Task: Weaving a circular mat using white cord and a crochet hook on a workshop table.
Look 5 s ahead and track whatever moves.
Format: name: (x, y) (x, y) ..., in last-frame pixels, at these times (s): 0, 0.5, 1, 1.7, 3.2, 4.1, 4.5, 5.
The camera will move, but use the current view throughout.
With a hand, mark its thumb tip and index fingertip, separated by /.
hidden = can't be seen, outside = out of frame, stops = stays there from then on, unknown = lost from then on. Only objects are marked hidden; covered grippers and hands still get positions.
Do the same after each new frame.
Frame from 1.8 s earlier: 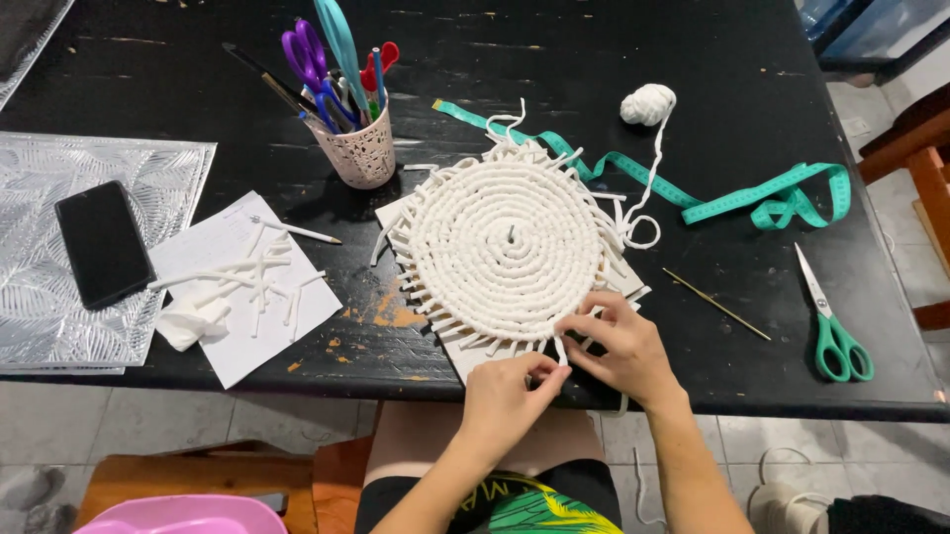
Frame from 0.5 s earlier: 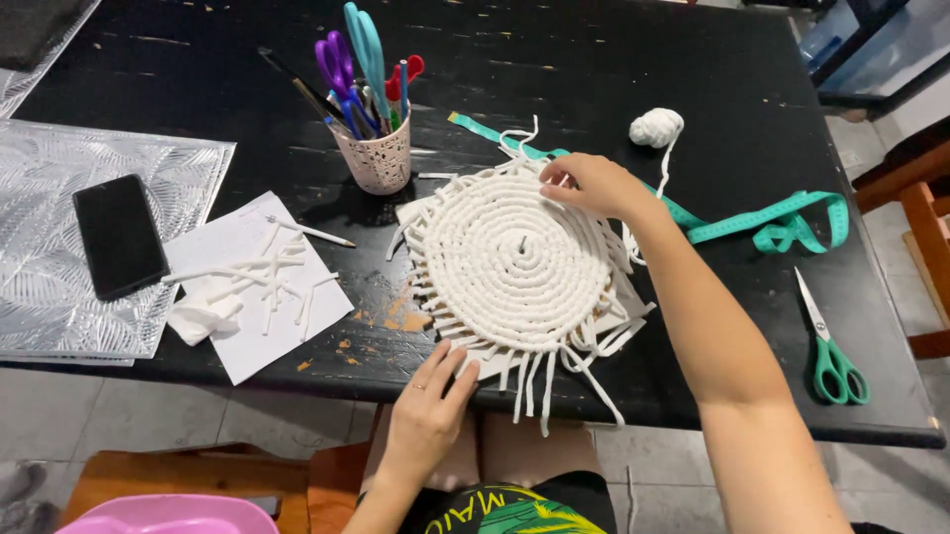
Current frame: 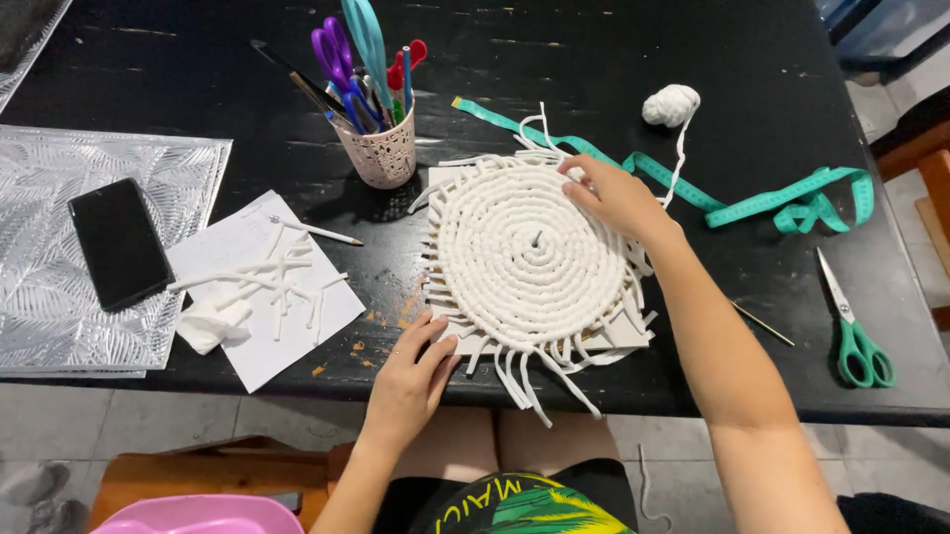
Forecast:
left hand: (453, 358)/(453, 343) (462, 327)/(462, 309) (523, 303)/(528, 253) (515, 299)/(524, 262) (483, 341)/(471, 335) (509, 371)/(496, 371) (509, 391)/(505, 390) (496, 358)/(495, 354)
right hand: (566, 185)/(561, 175) (603, 251)/(615, 234) (536, 382)/(541, 370) (538, 386)/(537, 360) (512, 343)/(520, 340) (529, 349)/(532, 346) (509, 363)/(497, 360) (514, 349)/(516, 339)

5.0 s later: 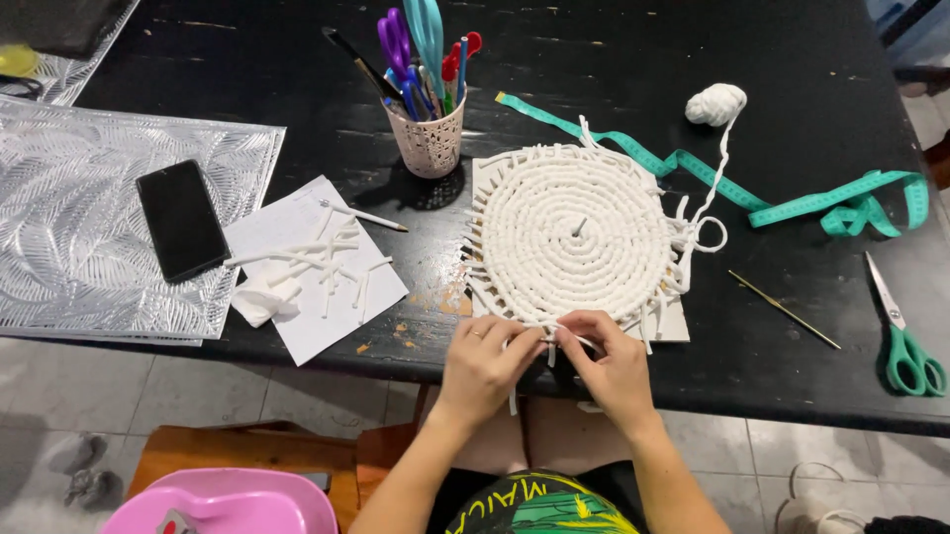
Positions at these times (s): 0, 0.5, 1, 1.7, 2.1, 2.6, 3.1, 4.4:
left hand: (542, 338)/(541, 334) (542, 329)/(539, 328) (534, 330)/(533, 323) (555, 374)/(521, 347) (539, 339)/(535, 338) (539, 328)/(536, 329) (524, 349)/(511, 357) (551, 324)/(554, 318)
right hand: (558, 332)/(560, 323) (559, 339)/(559, 331) (551, 349)/(556, 349) (556, 346)/(559, 343) (560, 349)/(568, 324) (564, 335)/(564, 328) (550, 330)/(557, 327) (562, 340)/(570, 335)

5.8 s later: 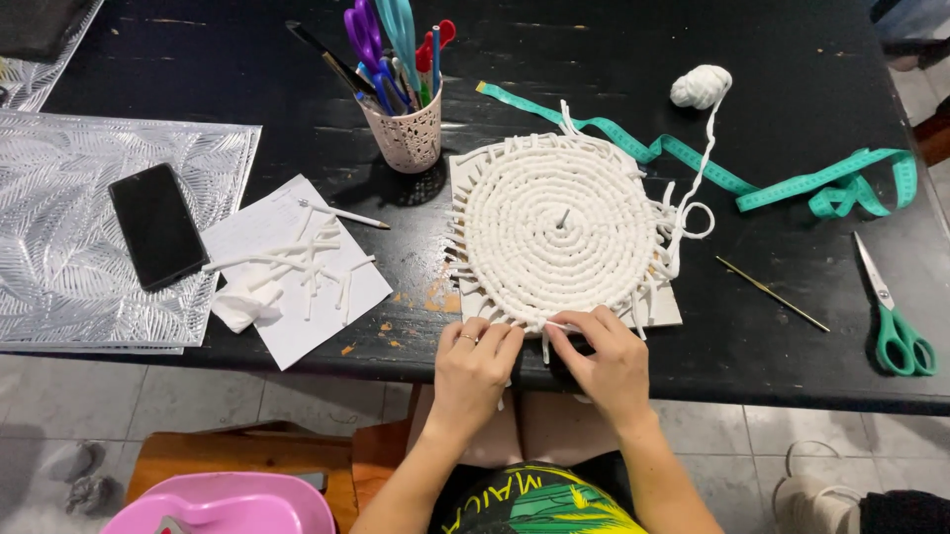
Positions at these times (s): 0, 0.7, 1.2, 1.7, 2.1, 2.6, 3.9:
left hand: (510, 331)/(518, 335) (542, 327)/(526, 308) (537, 319)/(520, 319) (522, 339)/(500, 317) (557, 330)/(522, 254) (569, 305)/(538, 231) (524, 314)/(439, 249)
right hand: (546, 326)/(552, 321) (560, 328)/(566, 308) (561, 329)/(559, 312) (579, 342)/(585, 308) (632, 252)/(647, 217) (568, 242)/(565, 182) (569, 152)/(585, 157)

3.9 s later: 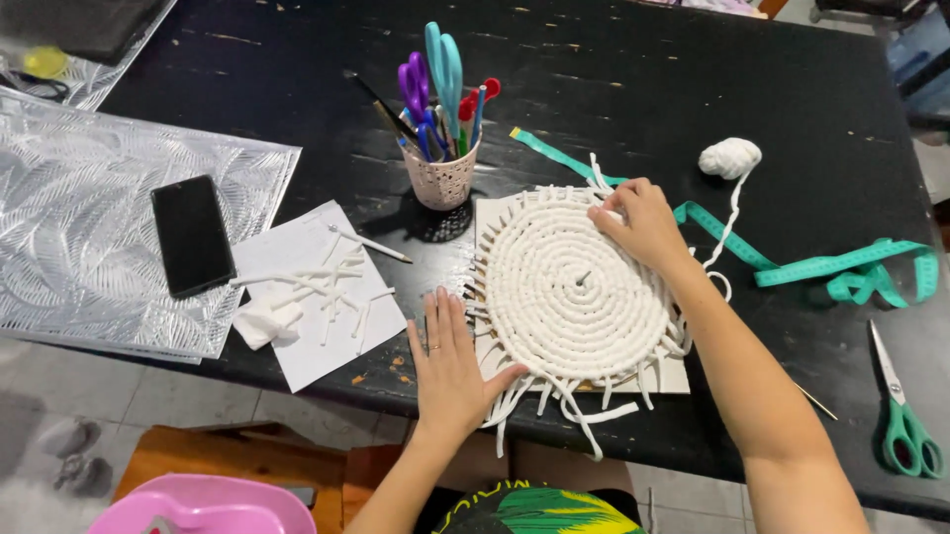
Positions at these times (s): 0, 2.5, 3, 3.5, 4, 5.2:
left hand: (530, 370)/(454, 298) (144, 392)/(193, 318) (601, 374)/(618, 347) (607, 351)/(636, 322) (609, 353)/(635, 323) (636, 370)/(655, 331)
right hand: (592, 213)/(607, 217) (610, 478)/(616, 489) (610, 397)/(631, 378) (585, 412)/(596, 394) (569, 388)/(631, 369) (739, 441)/(766, 418)

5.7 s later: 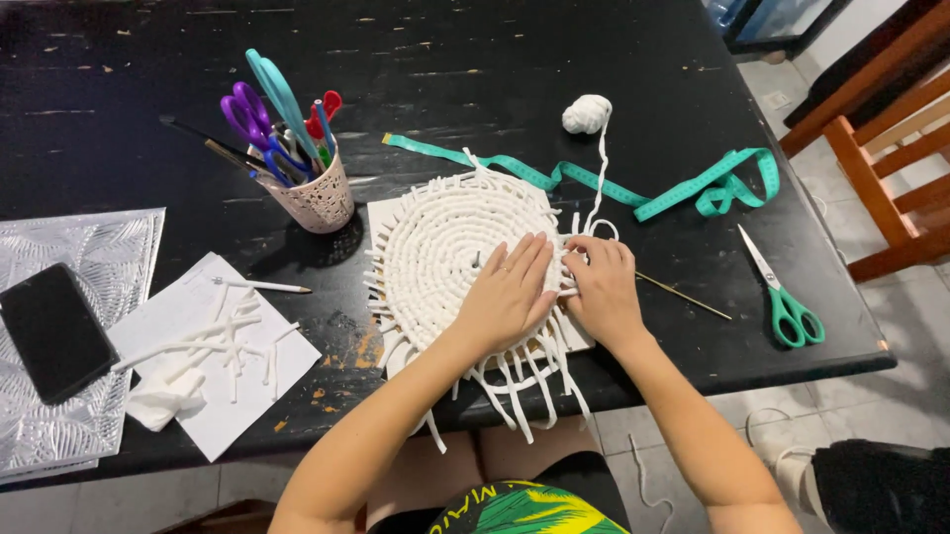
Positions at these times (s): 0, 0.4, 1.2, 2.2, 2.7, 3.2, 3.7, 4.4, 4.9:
long cut piece of white cord: (166, 349) (166, 349) (166, 349) (166, 349) (166, 349) (181, 341) (196, 283) (238, 323) (197, 291)
left hand: (556, 296)/(551, 248) (559, 307)/(563, 266) (521, 329)/(517, 281) (484, 338)/(483, 281) (479, 339)/(483, 279) (151, 344)/(148, 340) (197, 255)/(197, 259) (284, 295)/(280, 289) (170, 238)/(178, 240)
right hand: (564, 280)/(566, 267) (689, 354)/(692, 344) (501, 288)/(481, 239) (501, 324)/(475, 260) (494, 337)/(477, 258) (541, 321)/(525, 282) (566, 319)/(562, 290) (609, 372)/(605, 353) (611, 365)/(608, 350)

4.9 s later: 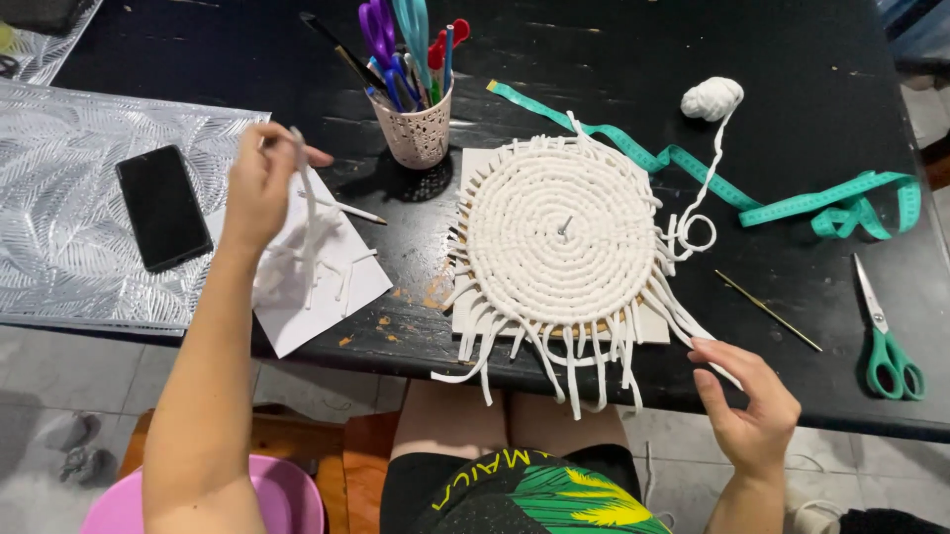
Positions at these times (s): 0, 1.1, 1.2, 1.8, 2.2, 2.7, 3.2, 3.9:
long cut piece of white cord: (307, 197) (442, 400) (425, 398) (466, 377) (465, 371) (478, 360) (486, 355) (498, 301)
left hand: (288, 141)/(294, 145) (447, 367)/(477, 384) (426, 365)/(459, 389) (508, 361)/(491, 356) (489, 351)/(495, 344) (511, 344)/(523, 304) (508, 329)/(524, 299) (529, 276)/(509, 239)
right hand: (701, 368)/(700, 352) (514, 364)/(528, 361) (500, 363)/(515, 359) (512, 412)/(519, 398) (550, 375)/(560, 363) (555, 332)/(554, 315) (554, 329)/(548, 299) (560, 287)/(569, 265)

